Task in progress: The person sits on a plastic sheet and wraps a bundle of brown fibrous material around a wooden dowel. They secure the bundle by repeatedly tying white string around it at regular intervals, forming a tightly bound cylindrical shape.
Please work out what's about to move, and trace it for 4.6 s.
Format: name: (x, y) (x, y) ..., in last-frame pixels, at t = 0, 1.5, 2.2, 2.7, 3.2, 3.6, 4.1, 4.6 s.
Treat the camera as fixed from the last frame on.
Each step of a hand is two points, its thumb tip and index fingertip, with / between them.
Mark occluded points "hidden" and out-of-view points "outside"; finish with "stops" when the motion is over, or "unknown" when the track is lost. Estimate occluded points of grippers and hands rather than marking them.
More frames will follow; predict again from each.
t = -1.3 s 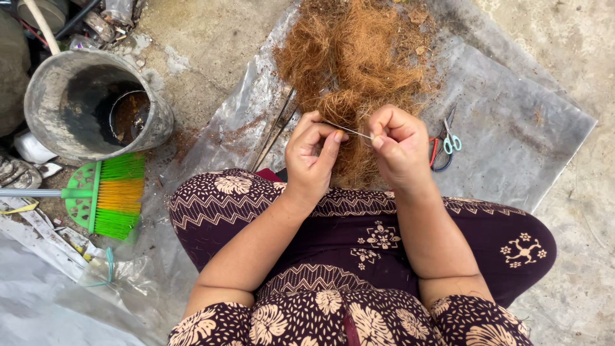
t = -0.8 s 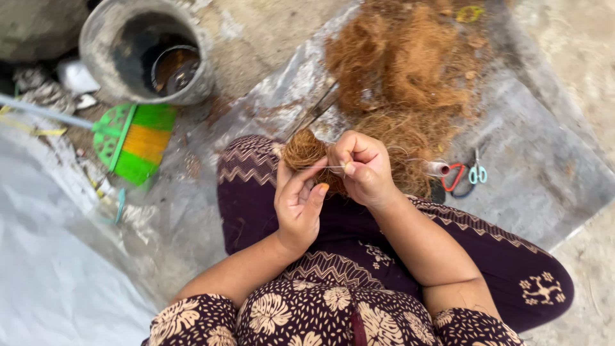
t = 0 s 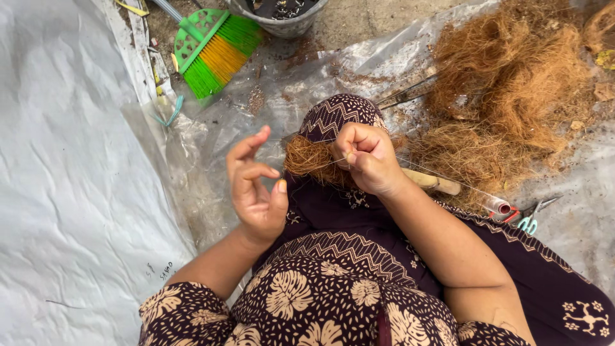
white string: (327, 164) (329, 155) (324, 154) (326, 156) (326, 153) (325, 156) (321, 158) (324, 150)
left hand: (287, 177)/(287, 173) (324, 159)/(320, 159) (320, 154)/(313, 155) (320, 156)/(315, 159) (319, 152)/(315, 155) (324, 157)/(317, 156) (320, 166)/(313, 167) (308, 187)/(301, 189)
right hand: (347, 156)/(352, 156) (330, 146)/(333, 146) (329, 157)/(330, 149) (332, 158)/(332, 153) (331, 157)/(332, 155) (330, 155)/(328, 158) (327, 153)/(327, 155) (337, 128)/(347, 128)

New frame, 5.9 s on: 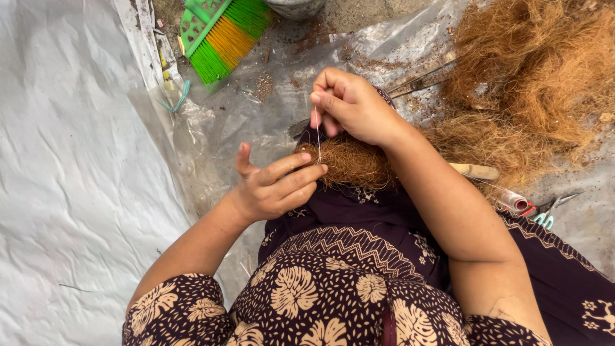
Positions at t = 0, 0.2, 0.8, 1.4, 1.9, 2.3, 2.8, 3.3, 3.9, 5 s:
wooden dowel wrapped in brown fiber: (370, 163) (372, 162) (394, 160) (385, 165) (386, 166) (380, 165) (378, 166) (378, 166) (381, 169) (387, 171)
white string: (318, 137) (318, 133) (317, 159) (310, 171) (331, 153) (308, 169) (310, 169) (313, 168) (315, 157) (313, 154)
left hand: (313, 179)/(307, 188) (312, 175)/(307, 183) (306, 174)/(301, 182) (307, 170)/(302, 161) (332, 155)/(326, 150) (317, 139)/(315, 136) (314, 142)/(312, 144) (322, 139)/(321, 137) (321, 137)/(322, 135) (309, 155)/(303, 154)
right hand: (314, 95)/(318, 103) (318, 99)/(326, 98) (326, 157)/(327, 148) (307, 180)/(309, 176) (305, 186)/(304, 183) (305, 180)/(306, 180) (308, 183)/(308, 182) (314, 178)/(318, 178) (306, 180)/(304, 178) (304, 179)/(304, 175)

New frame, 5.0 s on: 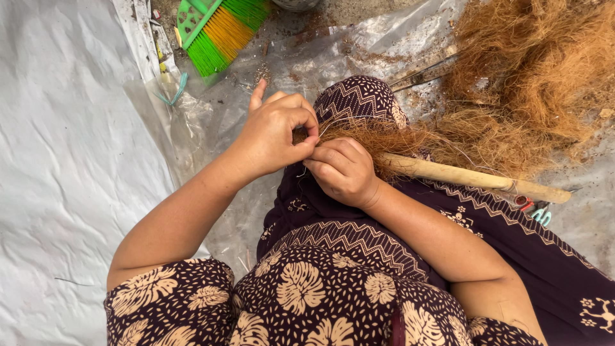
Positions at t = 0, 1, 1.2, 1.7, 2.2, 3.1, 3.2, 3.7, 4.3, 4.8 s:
white string: (318, 140) (321, 153) (319, 153) (317, 145) (312, 144) (308, 143) (308, 144) (309, 143) (309, 144) (317, 149)
left hand: (313, 142)/(307, 141) (318, 148)/(320, 139) (316, 147)/(317, 139) (309, 152)/(307, 149) (305, 147)/(302, 146) (295, 148)/(296, 147) (301, 149)/(295, 148) (306, 148)/(298, 150) (307, 150)/(298, 151) (308, 160)/(302, 163)
right hand: (309, 166)/(308, 162) (320, 158)/(326, 159) (320, 152)/(326, 153) (321, 147)/(329, 144) (311, 152)/(319, 144) (312, 147)/(314, 144) (314, 146)/(317, 145) (314, 146)/(317, 144) (315, 146)/(317, 146) (326, 132)/(331, 133)

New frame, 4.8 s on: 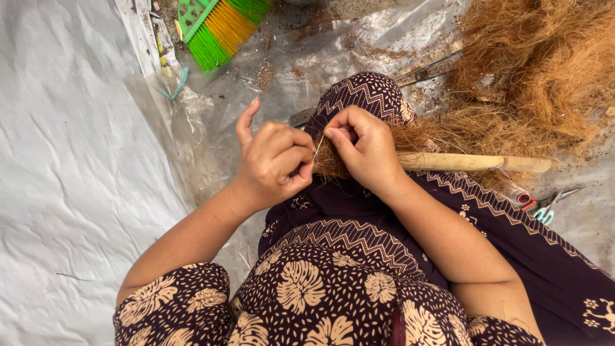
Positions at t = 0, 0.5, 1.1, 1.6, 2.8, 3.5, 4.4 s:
wooden dowel wrapped in brown fiber: (402, 156) (402, 156) (388, 171) outside outside outside outside
white string: (318, 147) (316, 146) (364, 152) outside outside outside outside
left hand: (310, 158)/(303, 161) (308, 162)/(302, 154) (343, 164)/(340, 148) (588, 98)/outside outside outside outside
right hand: (328, 130)/(333, 130) (325, 127)/(333, 128) (385, 139)/(393, 136) outside outside outside outside

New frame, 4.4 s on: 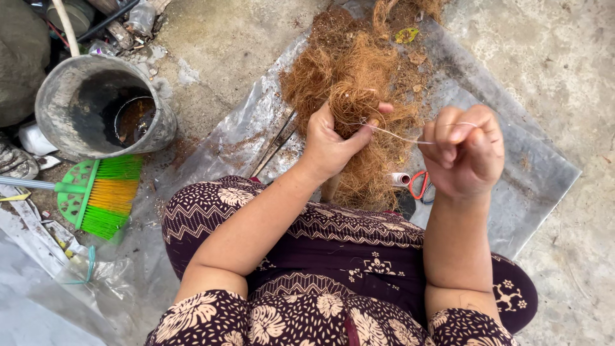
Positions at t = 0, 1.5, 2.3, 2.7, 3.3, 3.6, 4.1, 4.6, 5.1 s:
wooden dowel wrapped in brown fiber: (351, 120) (364, 118) (365, 120) (375, 128) (395, 175) (382, 200) (397, 141) (393, 170) (379, 213)
white string: (399, 137) (390, 125) (401, 135) (398, 138) (407, 143) (411, 146) (420, 151) (415, 152) (424, 146)
left hand: (373, 124)/(374, 104) (350, 117)/(372, 106) (379, 139)/(376, 110) (374, 152)/(376, 135) (409, 197)/(416, 189) (417, 179)/(417, 166) (408, 161)/(410, 146) (394, 169)/(413, 172) (424, 188)/(424, 198)
right hand: (480, 137)/(460, 143) (410, 142)/(421, 122) (414, 143)/(442, 156) (412, 131)/(439, 144) (376, 131)/(383, 122) (406, 164)/(422, 167) (434, 148)/(456, 156) (420, 153)/(422, 154) (354, 151)/(359, 158)

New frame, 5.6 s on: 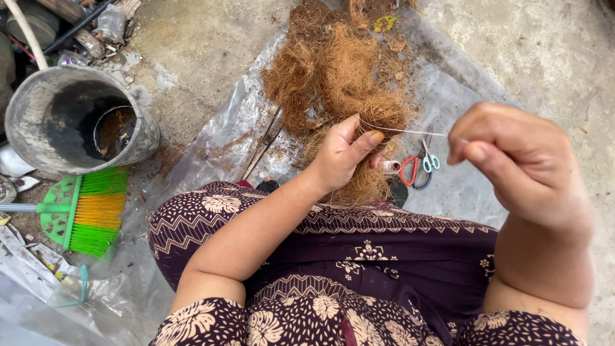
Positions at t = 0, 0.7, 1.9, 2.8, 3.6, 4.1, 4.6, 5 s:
wooden dowel wrapped in brown fiber: (375, 125) (377, 131) (373, 148) (377, 114) (361, 135) (375, 120) stops
white string: (408, 132) (397, 142) (384, 144) (376, 121) (360, 127) (364, 124) (370, 126) (372, 124)
left hand: (378, 136)/(388, 134) (375, 142)/(385, 137) (390, 170)/(394, 143) (369, 123)/(383, 116) (350, 125)/(370, 127) (352, 131)/(377, 118) (367, 133)/(370, 112) (366, 133)/(366, 109)
right hand: (466, 143)/(451, 158) (404, 141)/(442, 153) (401, 137)/(405, 137) (398, 117)/(410, 97) (380, 134)/(372, 114) (364, 137)/(377, 111) (372, 132)/(405, 92) (373, 130)/(406, 96)

